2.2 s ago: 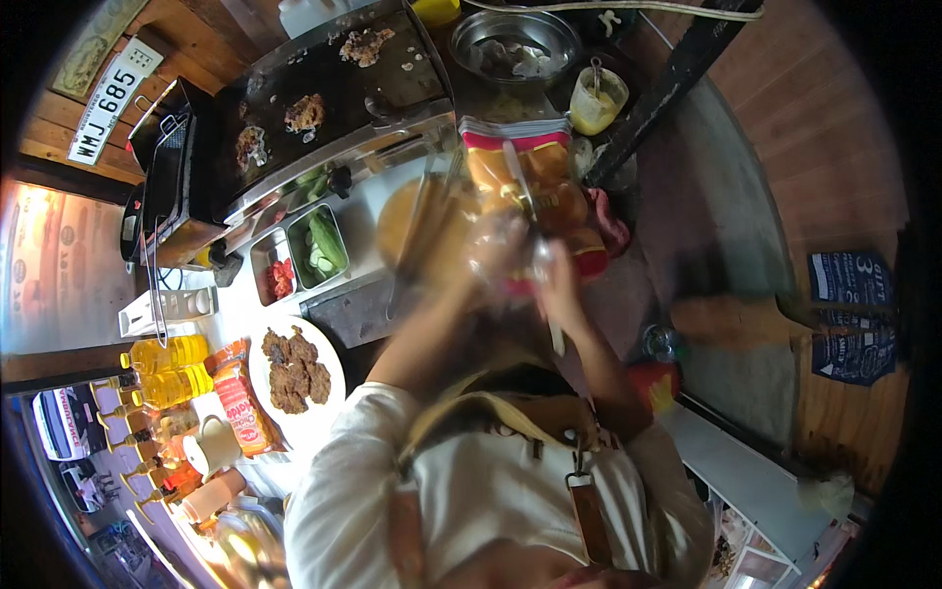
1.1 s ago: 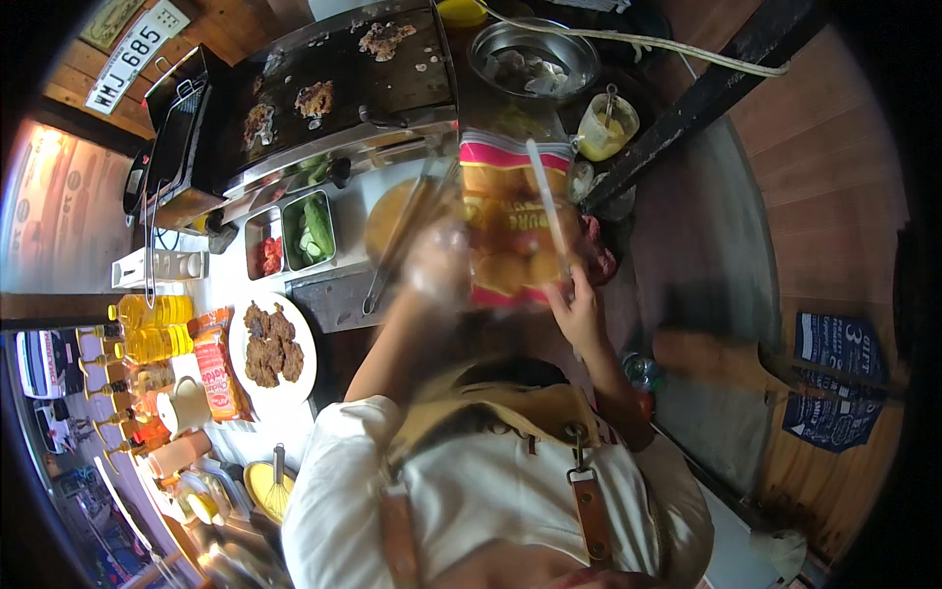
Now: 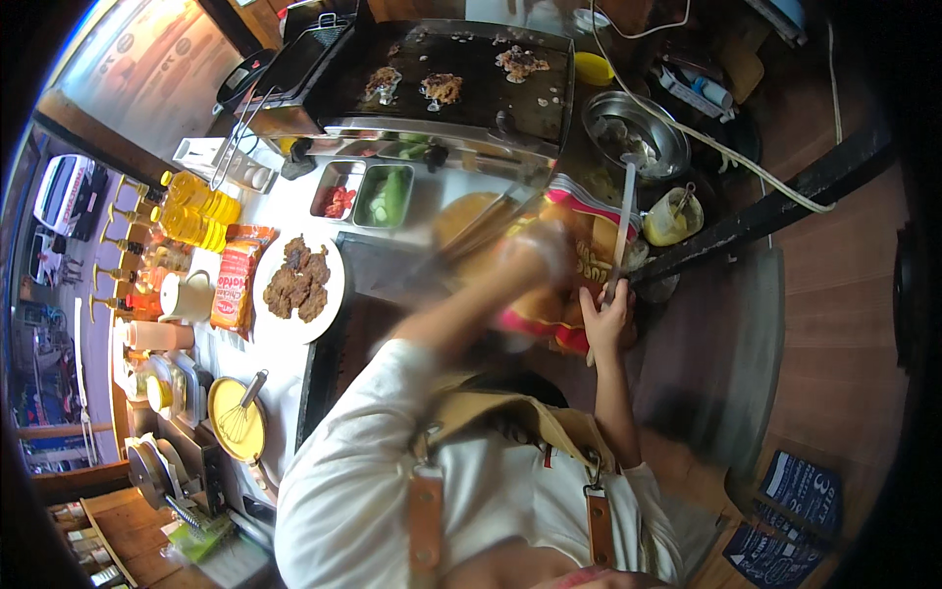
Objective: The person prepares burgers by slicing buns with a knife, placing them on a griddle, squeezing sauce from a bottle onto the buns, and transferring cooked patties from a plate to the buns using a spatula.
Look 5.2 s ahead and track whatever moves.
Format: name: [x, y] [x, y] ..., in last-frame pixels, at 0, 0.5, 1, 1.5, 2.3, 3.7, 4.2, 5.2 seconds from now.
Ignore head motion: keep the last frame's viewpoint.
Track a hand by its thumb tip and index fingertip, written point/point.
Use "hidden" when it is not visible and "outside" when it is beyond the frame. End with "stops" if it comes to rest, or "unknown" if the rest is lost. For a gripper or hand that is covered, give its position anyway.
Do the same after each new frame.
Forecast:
long serrated bread knife: [621, 243] [604, 225] [387, 246] [347, 212] [379, 194] [381, 172] [382, 162] [379, 150]
burger bun top half: hidden [516, 245] [317, 224] [350, 186] [379, 174] [373, 160] [358, 161] [368, 139]
burger bun bottom half: hidden hidden hidden hidden hidden [389, 152] [386, 137] [390, 124]
left hand: [568, 270]/[554, 245] [527, 253]/[511, 213] [293, 230]/[315, 200] [337, 177]/[364, 165] [379, 176]/[379, 150] [370, 157]/[388, 149] [354, 156]/[370, 148] [369, 139]/[379, 135]
right hand: [586, 289]/[605, 284] [606, 311]/[615, 283] [440, 323]/[425, 279] [393, 280]/[373, 241] [410, 275]/[397, 235] [412, 242]/[397, 195] [420, 240]/[403, 198] [415, 228]/[398, 180]

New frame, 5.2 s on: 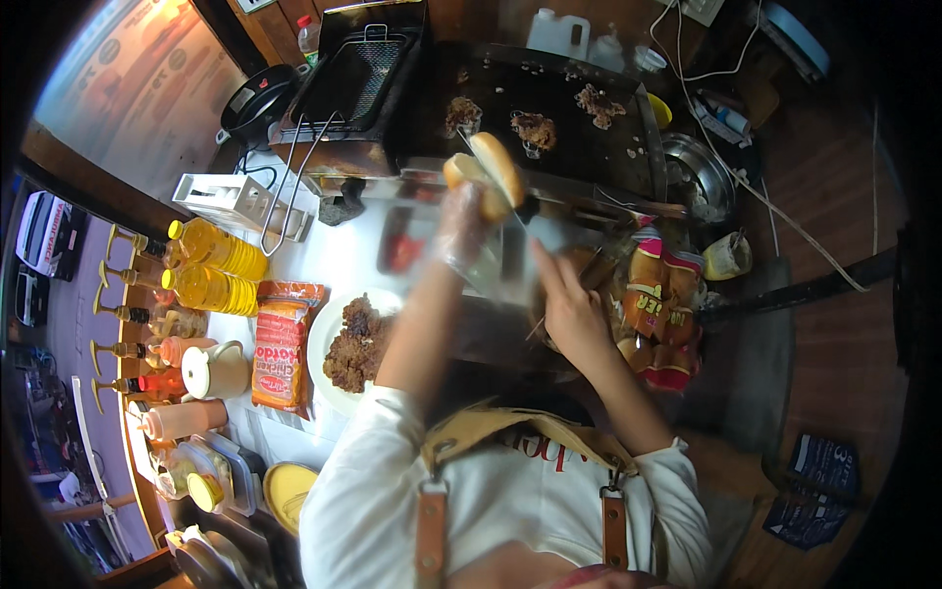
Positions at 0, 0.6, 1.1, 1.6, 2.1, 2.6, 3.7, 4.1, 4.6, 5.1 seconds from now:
long serrated bread knife: [509, 206] [568, 187] [543, 176] [587, 168] [538, 156] [533, 118] [595, 162] [570, 174] [658, 256] [744, 323]
burger bun top half: [471, 184] [400, 185] [419, 156] [439, 128] [513, 107] [543, 97] [533, 136] [528, 129] [495, 125] [505, 127]
burger bun bottom half: [499, 168] [422, 161] [442, 144] [463, 127] [513, 65] [494, 67] [510, 93] [498, 90] stops
browned meat patty: [533, 130] [533, 130] [534, 128] [600, 141] stops
left hand: [477, 185]/[479, 179] [400, 185]/[408, 172] unknown
right hand: [556, 297]/[545, 247] [599, 275]/[597, 236] [572, 241]/[567, 206] [591, 233]/[599, 200] [560, 225]/[564, 198] [535, 189]/[544, 154] [595, 254]/[609, 218] [579, 247]/[588, 213] [704, 397]/[713, 347] [745, 419]/[753, 385]

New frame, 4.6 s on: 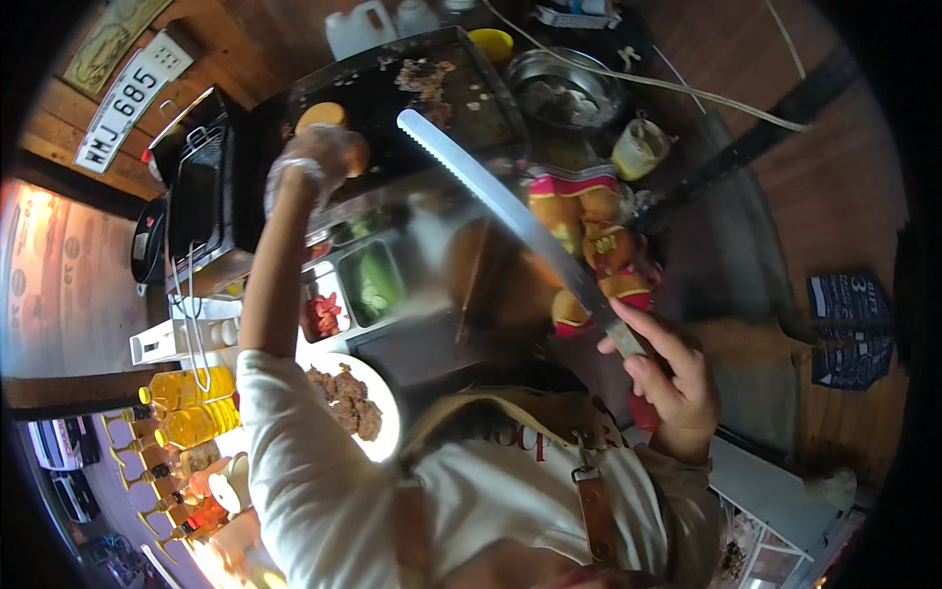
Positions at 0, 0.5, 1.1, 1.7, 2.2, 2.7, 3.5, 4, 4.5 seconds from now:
long serrated bread knife: [518, 224] [685, 234] [675, 234] [507, 285] [431, 266] [398, 250] [392, 236] [443, 283] [543, 53]
burger bun top half: hidden hidden [532, 236] [410, 271] [396, 258] [398, 247] [399, 243] [376, 257] [330, 178]
burger bun bottom half: hidden hidden hidden hidden hidden hidden [407, 244] [372, 263] [331, 178]
left hand: [358, 152]/[361, 146] [581, 258]/[575, 252] [575, 242]/[564, 212] [392, 287]/[393, 246] [371, 277]/[375, 226] [386, 237]/[386, 216] [388, 245]/[400, 223] [343, 256]/[364, 231] [314, 152]/[329, 145]
right hand: [638, 357]/[627, 299] [725, 339]/[723, 297] [719, 317]/[712, 281] [593, 357]/[576, 324] [530, 340]/[502, 302] [501, 315]/[461, 282] [494, 303]/[458, 269] [536, 333]/[499, 300] [582, 182]/[585, 170]

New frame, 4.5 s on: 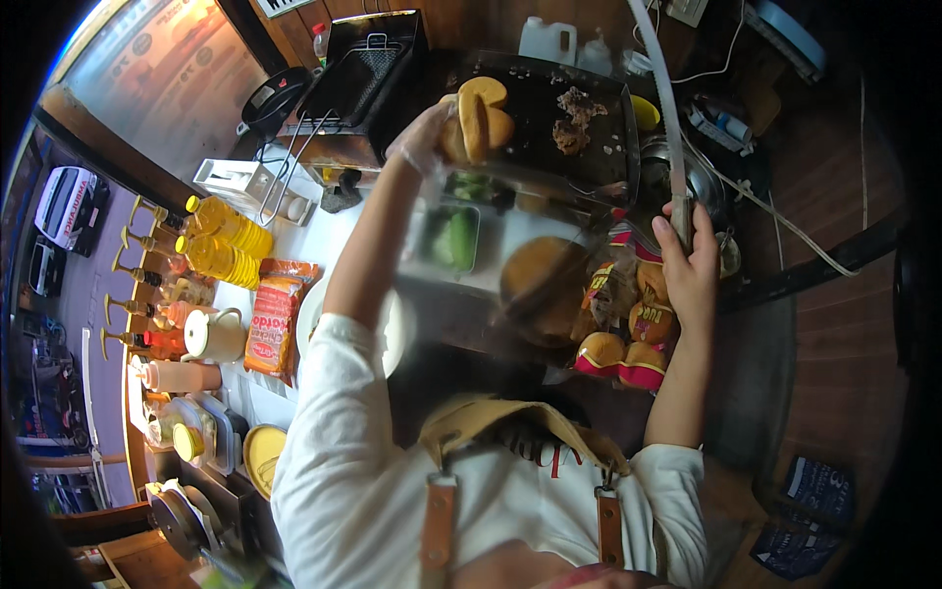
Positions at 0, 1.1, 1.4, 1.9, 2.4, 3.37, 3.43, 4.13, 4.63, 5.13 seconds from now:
long serrated bread knife: [670, 118] [662, 139] [657, 145] [618, 198] [596, 177] [603, 149] [603, 150] [706, 271] [699, 295] [667, 303]
burger bun top half: [499, 130] [499, 130] [499, 130] [499, 130] [477, 113] [465, 112] stops
burger bun top half: [461, 133] [540, 150] [536, 146] [534, 135] [522, 127] stops
burger bun bottom half: [475, 125] [551, 79] [551, 79] [551, 79] [551, 79] [541, 79] [537, 84] [529, 95] stops
burger bun top half: hidden hidden hidden hidden hidden hidden hidden hidden [601, 308] [657, 257]
left hand: [462, 105]/[472, 108] [534, 172]/[538, 144] [533, 162]/[535, 138] [527, 146]/[527, 134] [480, 131]/[475, 121] [548, 115]/[533, 97] [546, 118]/[524, 105] [598, 350]/[605, 336] [613, 305]/[619, 294] [646, 235]/[657, 234]
right hand: [659, 222]/[663, 216] [678, 198]/[672, 191] [677, 206]/[673, 200] [652, 224]/[651, 210] [639, 208]/[639, 195] [630, 185]/[632, 168] [629, 188]/[631, 169] [714, 353]/[726, 327] [705, 387]/[717, 363] [667, 394]/[686, 366]

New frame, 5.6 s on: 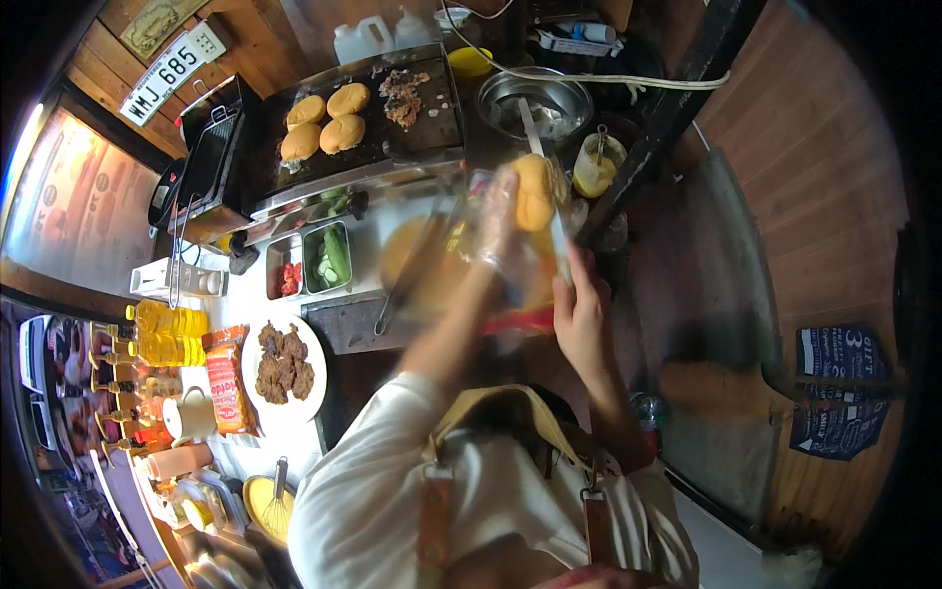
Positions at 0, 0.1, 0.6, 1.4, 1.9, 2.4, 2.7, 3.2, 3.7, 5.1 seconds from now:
long serrated bread knife: [551, 199] [554, 196] [550, 228] [533, 222] [562, 291] [512, 255] stops
burger bun top half: [530, 193] [539, 190] [518, 194] [510, 201] [444, 223] [406, 264] [367, 262] [320, 224] [347, 144] [403, 159]
burger bun bottom half: hidden hidden hidden [524, 189] [455, 211] [409, 252] [371, 251] [325, 211] [352, 134] [374, 115]
metal spatula with wooden handle: hidden hidden hidden hidden hidden hidden [407, 146] [395, 66] [427, 54] [452, 114]
left hand: [503, 175]/[523, 168] [509, 172]/[532, 166] [527, 190]/[533, 188] [506, 192]/[521, 186] [436, 211]/[458, 202] [385, 274]/[407, 260] [349, 265]/[368, 250] [310, 217]/[322, 209] [327, 128]/[332, 117] [415, 168]/[400, 130]
right hand: [561, 282]/[569, 246] [566, 268]/[572, 232] [560, 293]/[562, 252] [555, 294]/[549, 251] [622, 354]/[608, 318] [506, 278]/[513, 231] [404, 157]/[409, 135] [407, 25]/[420, 25] [453, 13]/[468, 14] [498, 85]/[507, 89]

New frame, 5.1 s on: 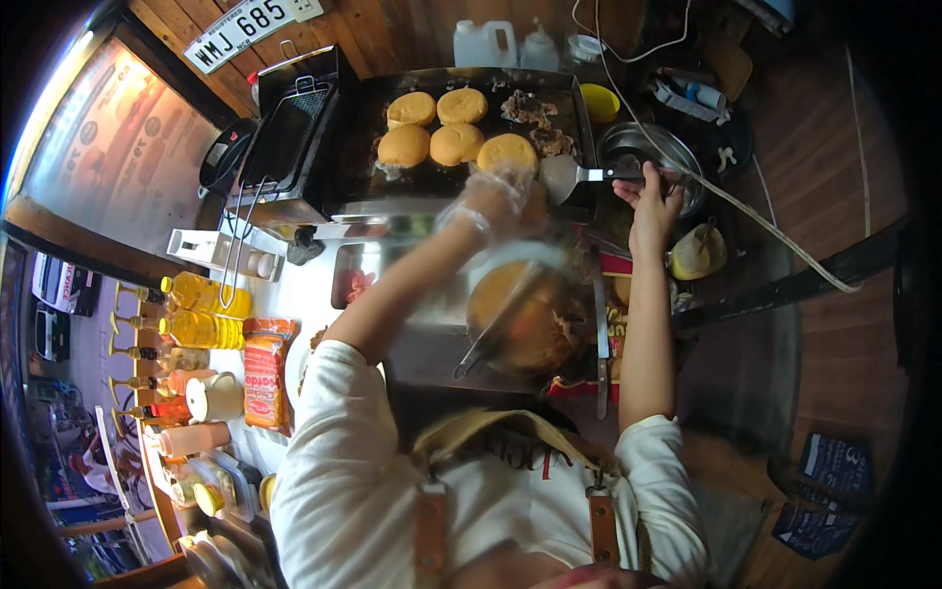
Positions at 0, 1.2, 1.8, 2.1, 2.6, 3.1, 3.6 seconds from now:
burger bun top half: [523, 203] [519, 204] [530, 197] [532, 178] [516, 169] [494, 157] [507, 163]
burger bun bottom half: [506, 156] [506, 156] [506, 156] [506, 128] stops
metal spatula with wooden handle: [592, 175] [604, 120] [589, 99] [581, 95] [577, 142] [537, 136] [544, 207]
browned meat patty: [552, 141] [554, 145] [545, 117] [553, 120] stops
left hand: [534, 217]/[526, 171] [487, 143]/[471, 110] [521, 202]/[508, 163] [518, 180]/[509, 153] [465, 136]/[459, 139] [454, 150]/[460, 134] [573, 348]/[581, 341]
right hand: [647, 163]/[652, 168] [636, 97]/[653, 90] [585, 77]/[603, 66] [579, 67]/[606, 50] [576, 109]/[586, 92] [534, 111]/[543, 93] [533, 219]/[539, 191]

